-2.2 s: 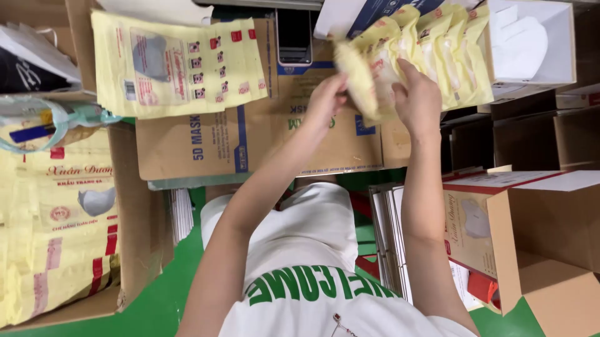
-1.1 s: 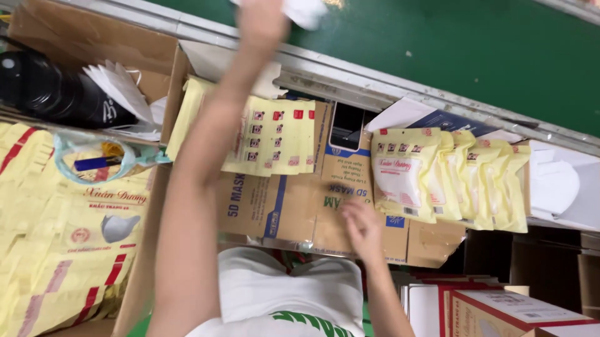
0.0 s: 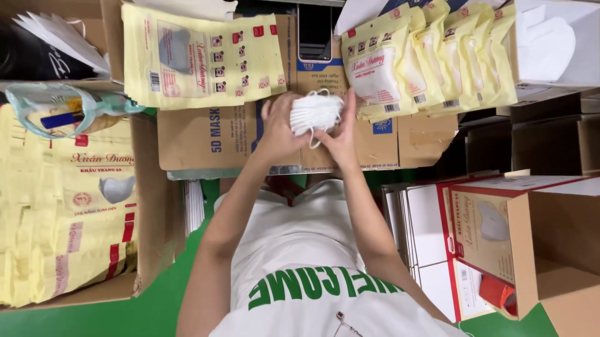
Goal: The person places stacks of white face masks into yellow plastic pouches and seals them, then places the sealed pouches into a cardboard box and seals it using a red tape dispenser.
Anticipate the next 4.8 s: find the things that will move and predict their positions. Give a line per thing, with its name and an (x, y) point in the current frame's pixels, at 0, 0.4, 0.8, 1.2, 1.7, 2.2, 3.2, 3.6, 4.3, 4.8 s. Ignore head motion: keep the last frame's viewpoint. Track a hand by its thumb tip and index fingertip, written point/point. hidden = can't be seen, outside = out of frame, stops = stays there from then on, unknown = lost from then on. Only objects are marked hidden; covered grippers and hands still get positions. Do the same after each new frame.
yellow mask pouch: (186, 58) (186, 58) (180, 52) (181, 50) (272, 45) (301, 117) (284, 137) (277, 139) (312, 16) (311, 37)
stack of white face masks: (315, 113) (307, 102) (372, 144) (317, 107) (303, 87) (335, 126) hidden hidden hidden hidden
left hand: (311, 134)/(297, 95) (299, 121)/(299, 111) (231, 74)/(222, 61) (239, 68)/(237, 65) (292, 102)/(279, 84) (300, 121)/(292, 88) (291, 109)/(292, 110) (296, 111)/(297, 107) unknown
right hand: (306, 133)/(338, 89) (324, 118)/(327, 104) (339, 131)/(344, 106) (331, 115)/(334, 105) (319, 105)/(330, 85) (339, 123)/(351, 105) (328, 136)/(329, 124) (318, 129)/(321, 116) (338, 68)/(352, 32) (317, 92)/(347, 50)

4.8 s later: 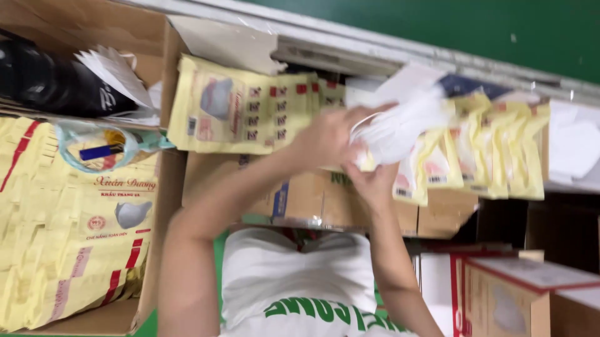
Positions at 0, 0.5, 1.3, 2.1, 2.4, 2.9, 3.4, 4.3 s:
yellow mask pouch: (357, 138) (356, 164) stops
yellow mask pouch: (225, 106) (225, 106) (225, 106) (225, 106) (223, 111) (273, 132) (323, 167) (318, 206)
stack of white face masks: (398, 126) (323, 200) (317, 192) (422, 213) (327, 197) (331, 159) (367, 189) hidden
left hand: (359, 132)/(381, 99) (319, 214)/(308, 166) (311, 211)/(299, 171) (284, 176)/(287, 164) (265, 125)/(253, 116) (307, 167)/(302, 153) (335, 199)/(331, 179) (326, 180)/(327, 178)
right hand: (346, 163)/(381, 132) (318, 216)/(340, 179) (311, 217)/(348, 170) (358, 199)/(360, 180) (366, 218)/(364, 185) (344, 180)/(353, 163) (364, 191)/(380, 179) (357, 209)/(355, 194)

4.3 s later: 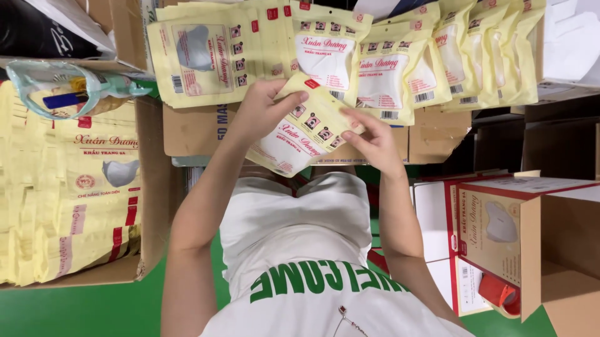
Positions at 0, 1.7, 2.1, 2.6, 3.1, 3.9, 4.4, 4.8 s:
yellow mask pouch: (300, 129) (336, 3) (345, 45) stops
stack of white face masks: hidden hidden (370, 75) (306, 117) (290, 118) (295, 121) (410, 138) (330, 141)
right hand: (344, 134)/(340, 118) (341, 89)/(353, 61) (317, 111)/(337, 76) (304, 149)/(329, 103) (299, 153)/(345, 100) (289, 143)/(327, 94) (362, 133)/(348, 109) (332, 136)/(331, 128)

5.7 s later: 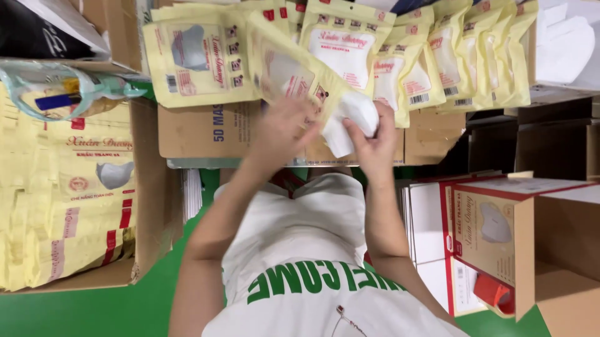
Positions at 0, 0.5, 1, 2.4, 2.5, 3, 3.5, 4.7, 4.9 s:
yellow mask pouch: (343, 49) (343, 49) (343, 49) hidden hidden hidden hidden (427, 98) (535, 104)
yellow mask pouch: (300, 80) (297, 138) (306, 140) (330, 39) (329, 39) (363, 66) (391, 70) (371, 101) (446, 105)
stack of white face masks: (352, 122) (346, 141) hidden hidden hidden hidden hidden hidden hidden
left hand: (321, 126)/(314, 111) (317, 147)/(307, 133) (305, 116)/(306, 118) (324, 47)/(303, 43) (322, 46)/(300, 40) (344, 65)/(317, 52) (371, 69)/(357, 58) (377, 132)/(368, 74) (437, 150)/(451, 85)
right hand: (349, 119)/(369, 104) (339, 158)/(346, 117) (348, 150)/(346, 133) (337, 68)/(358, 42) (334, 66)/(359, 41) (373, 97)/(420, 50) (397, 99)/(432, 45) (483, 67)/(453, 52) outside/(580, 121)

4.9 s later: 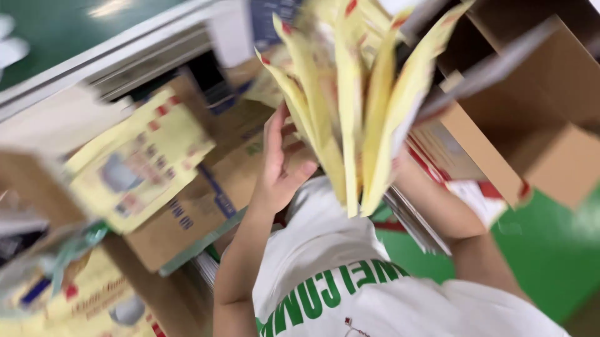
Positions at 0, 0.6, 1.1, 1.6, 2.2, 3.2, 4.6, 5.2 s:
yellow mask pouch: (298, 117) (467, 77) (500, 74) (484, 119) stops
yellow mask pouch: (127, 178) (127, 178) (127, 178) (127, 178) (127, 178) (127, 178) (129, 194) (205, 156)
yellow mask pouch: (272, 86) (272, 86) (301, 62) (288, 43) (300, 70) stops
stack of white face masks: hidden hidden hidden hidden outside (261, 163) (253, 157) (246, 153)
left hand: (312, 161)/(282, 107) (309, 117)/(296, 100) (299, 70)/(292, 66) (291, 60)/(273, 46) outside (278, 176)/(233, 139) (175, 180)/(161, 185) (249, 170)/(233, 160)
right hand: (448, 33)/(419, 32) (489, 87)/(483, 80) (495, 99)/(490, 81) (327, 140)/(323, 130) (279, 182)/(272, 178) (259, 182)/(253, 138) (270, 165)/(270, 149) (267, 155)/(263, 135)

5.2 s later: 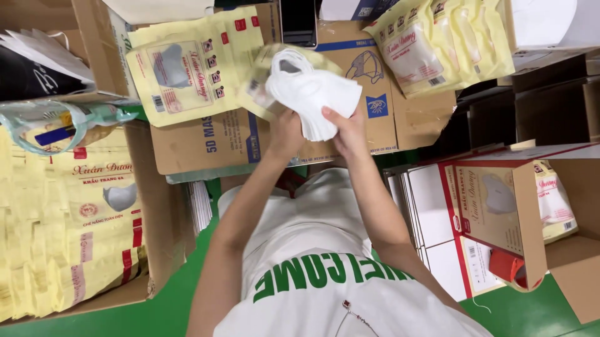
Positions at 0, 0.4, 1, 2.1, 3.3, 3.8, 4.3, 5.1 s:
yellow mask pouch: (267, 80) (301, 79) (306, 140) (343, 121) (382, 43) (479, 41) hidden hidden
bunch of yellow mask pouches: (469, 39) (469, 39) (469, 39) (469, 39) (392, 66) (481, 66) (583, 141) (570, 185)
stack of white face masks: (314, 95) (352, 110) (343, 133) hidden hidden hidden hidden hidden
cardboard box with red and white printed flaps: (530, 215) (530, 215) (530, 215) (530, 215) (530, 215) (530, 215) (539, 185) (511, 200)
left hand: (306, 113)/(298, 95) (326, 123)/(321, 112) (324, 133)/(312, 123) (329, 108)/(330, 98) (365, 84)/(354, 49) (446, 90)/(440, 54) (513, 161)/(525, 153) (494, 256)/(510, 191)
right hand: (332, 109)/(338, 89) (350, 111)/(367, 95) (349, 143)/(347, 120) (432, 113)/(462, 98) (569, 207)/outside (535, 165)/(528, 155) outside outside

